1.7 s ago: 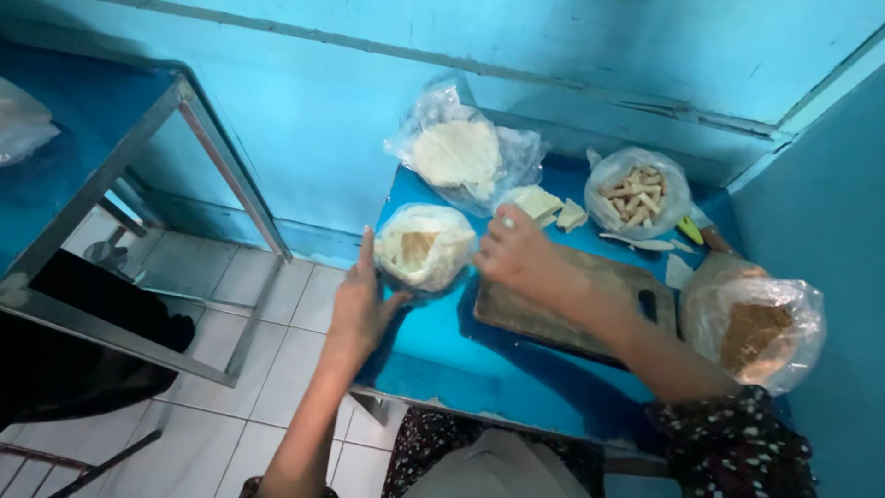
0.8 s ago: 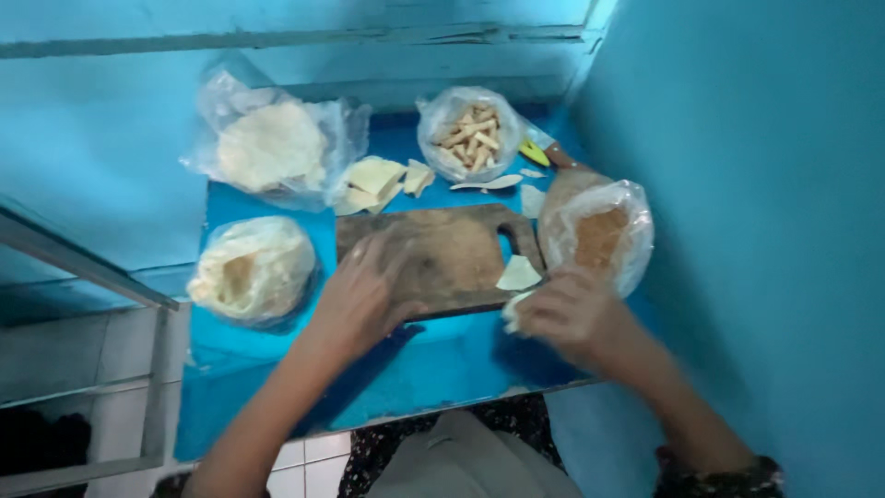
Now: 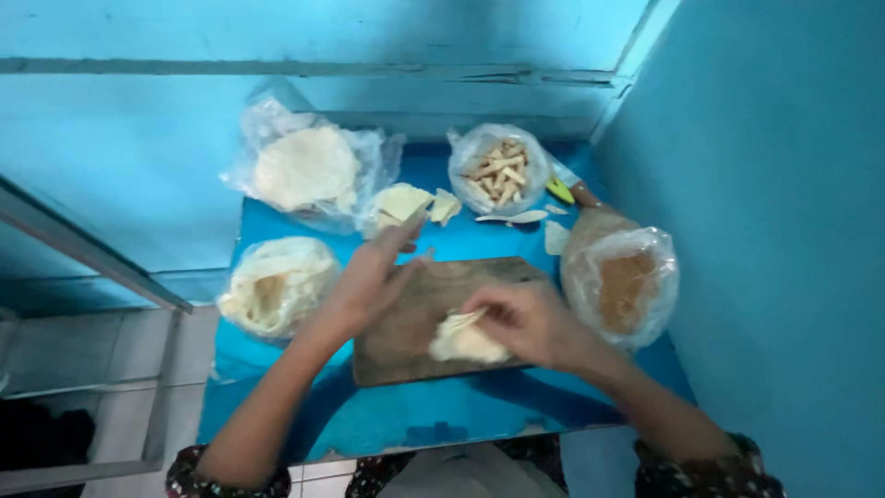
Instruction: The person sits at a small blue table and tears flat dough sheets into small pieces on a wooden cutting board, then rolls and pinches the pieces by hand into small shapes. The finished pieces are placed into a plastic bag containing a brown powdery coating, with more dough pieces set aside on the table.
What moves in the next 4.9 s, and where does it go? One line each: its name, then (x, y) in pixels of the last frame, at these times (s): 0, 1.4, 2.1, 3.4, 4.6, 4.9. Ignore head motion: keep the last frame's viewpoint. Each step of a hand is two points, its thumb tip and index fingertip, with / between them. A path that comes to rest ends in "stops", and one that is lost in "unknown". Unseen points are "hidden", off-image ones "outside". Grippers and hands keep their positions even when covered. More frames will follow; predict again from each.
small stack of dough sheets: (467, 340) (433, 276) (445, 282) (439, 276) (347, 337) (382, 328)
left hand: (431, 278)/(429, 221) (416, 275)/(434, 272) (416, 274)/(444, 290) (432, 285)/(433, 277) (323, 345)/(340, 334) (353, 342)/(379, 334)
right hand: (486, 326)/(475, 317) (449, 288)/(447, 263) (457, 289)/(453, 276) (466, 267)/(458, 261) (412, 298)/(400, 284) (421, 309)/(417, 287)

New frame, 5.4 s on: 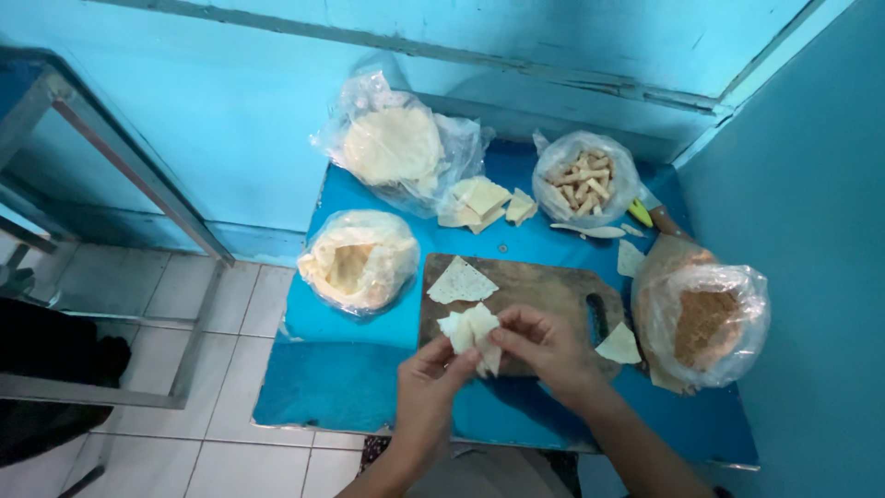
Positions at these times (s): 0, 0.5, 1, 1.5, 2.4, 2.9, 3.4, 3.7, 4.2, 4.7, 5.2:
small stack of dough sheets: (469, 333) (386, 340) (426, 336) (473, 346) (370, 357) (378, 361) (379, 366) (379, 367) (398, 362) (372, 344) (362, 347)
triangular dough piece: hidden hidden hidden hidden (524, 325) (478, 345) (515, 301) (457, 336) (456, 341) (468, 334) (468, 334)
left hand: (472, 349)/(479, 335) (379, 346)/(387, 332) (393, 348)/(421, 336) (463, 363)/(473, 350) (342, 373)/(353, 363) (350, 373)/(363, 365) (350, 374)/(363, 369) (349, 378)/(360, 368) (383, 367)/(384, 350) (359, 348)/(362, 321) (356, 339)/(345, 314)
right hand: (499, 334)/(491, 330) (491, 322)/(481, 306) (483, 324)/(471, 308) (485, 362)/(485, 342) (531, 329)/(527, 312) (491, 344)/(478, 322) (518, 302)/(519, 289) (462, 357)/(454, 335) (480, 349)/(466, 331) (626, 332)/(625, 313) (655, 354)/(661, 340)

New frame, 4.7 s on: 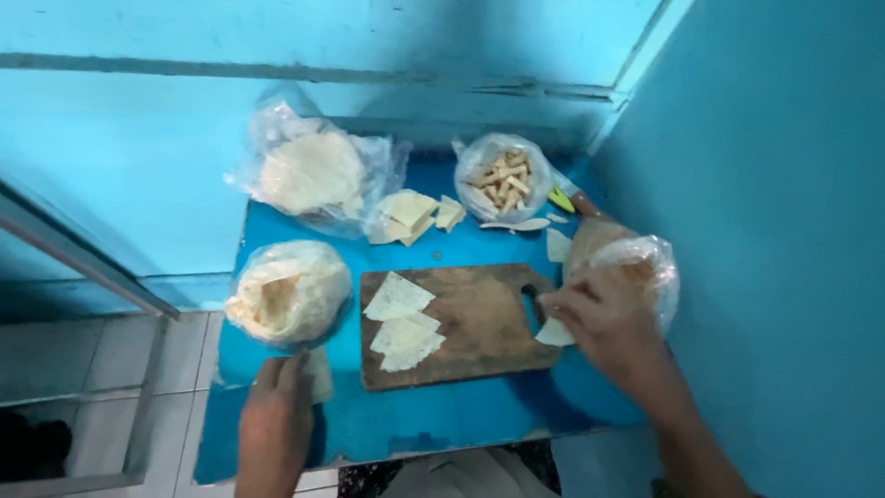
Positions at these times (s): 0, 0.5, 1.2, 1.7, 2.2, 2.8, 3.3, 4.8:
triangular dough piece: (555, 332) (555, 332) (503, 320) (472, 356) (464, 385) (433, 371) (419, 355) (414, 354)
left hand: (305, 381)/(304, 353) (298, 372)/(282, 350) (453, 371)/(441, 320) (455, 368)/(446, 328) (453, 396)/(446, 348) (416, 390)/(397, 335) (406, 375)/(409, 357) (410, 353)/(403, 333)
right hand: (552, 316)/(548, 298) (585, 331)/(589, 317) (519, 320)/(513, 318) (499, 363)/(491, 350) (479, 383)/(465, 338) (466, 373)/(459, 355) (444, 360)/(441, 351) (316, 293)/(306, 313)

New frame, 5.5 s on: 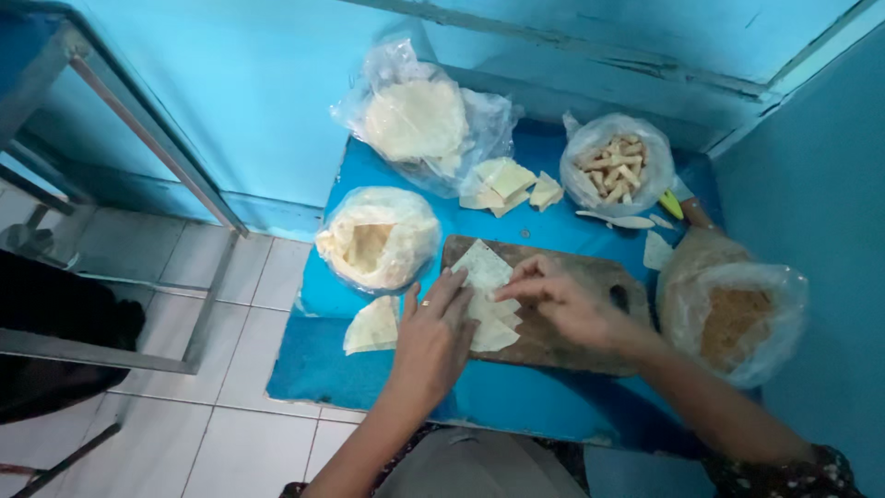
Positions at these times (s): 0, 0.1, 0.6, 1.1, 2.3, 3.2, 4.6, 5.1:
left hand: (473, 324)/(469, 291) (471, 324)/(468, 295) (472, 326)/(469, 299) (475, 325)/(470, 297) (476, 325)/(472, 291) (477, 324)/(472, 293) (478, 319)/(472, 289) (475, 321)/(474, 309)
right hand: (530, 311)/(499, 302) (521, 321)/(488, 306) (525, 330)/(502, 296) (522, 328)/(484, 309) (526, 225)/(472, 199) (494, 242)/(467, 246) (519, 249)/(481, 240) (542, 341)/(495, 329)

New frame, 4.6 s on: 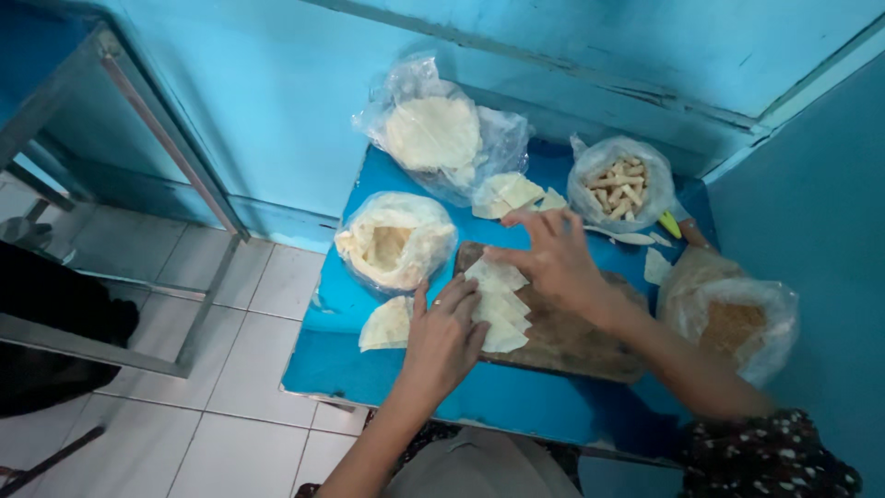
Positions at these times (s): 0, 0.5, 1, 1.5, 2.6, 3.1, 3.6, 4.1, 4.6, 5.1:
plastic bag of brown powder: (730, 321) (730, 321) (730, 321) (730, 321) (730, 321) (758, 324) (757, 316) (753, 314) (720, 318) (720, 318)
small dough scrap: hidden (692, 397) (692, 397) (692, 397) (692, 397) (689, 392) (679, 360) hidden hidden hidden
left hand: (484, 326)/(479, 296) (481, 327)/(481, 316) (481, 328)/(476, 317) (476, 335)/(471, 331) (637, 409)/(653, 362) (694, 321)/(713, 299) (700, 290)/(716, 286) (719, 363)/(745, 322) (685, 421)/(688, 387) (466, 324)/(458, 315)
right hand: (525, 260)/(490, 250) (545, 349)/(501, 335) (537, 344)/(513, 348) (758, 344)/(789, 330) (744, 387)/(788, 355) (674, 409)/(719, 372) (673, 382)/(671, 365) (747, 398)/(752, 381) (790, 366)/(865, 365) (701, 334)/(705, 298)

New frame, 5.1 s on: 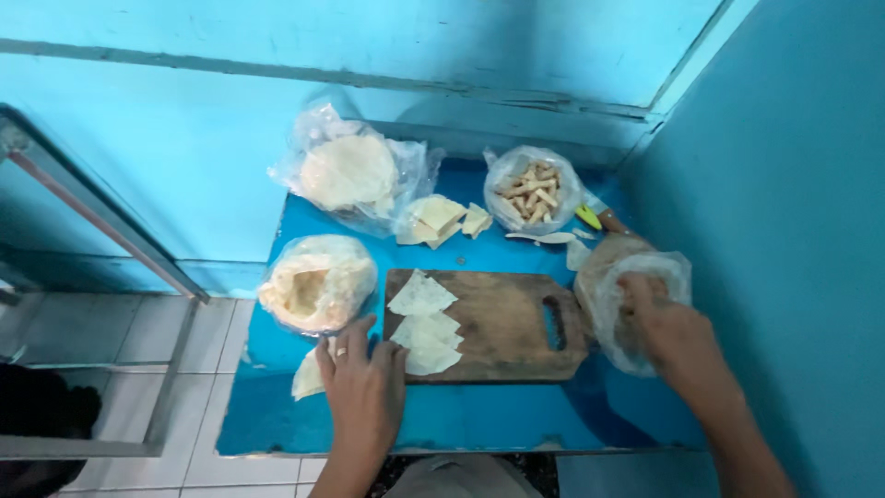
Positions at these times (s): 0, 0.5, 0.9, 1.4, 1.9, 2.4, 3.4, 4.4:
left hand: (403, 356)/(393, 349) (411, 368)/(401, 361) (412, 371)/(400, 359) (414, 380)/(403, 370) (414, 379)/(405, 369) (415, 381)/(402, 368) (409, 379)/(403, 375) (405, 380)/(401, 369)
right hand: (632, 320)/(628, 286) (628, 332)/(638, 293) (634, 320)/(631, 288) (617, 302)/(660, 269) (432, 376)/(434, 340) (462, 373)/(444, 345) (463, 367)/(465, 329) (465, 365)/(469, 329)

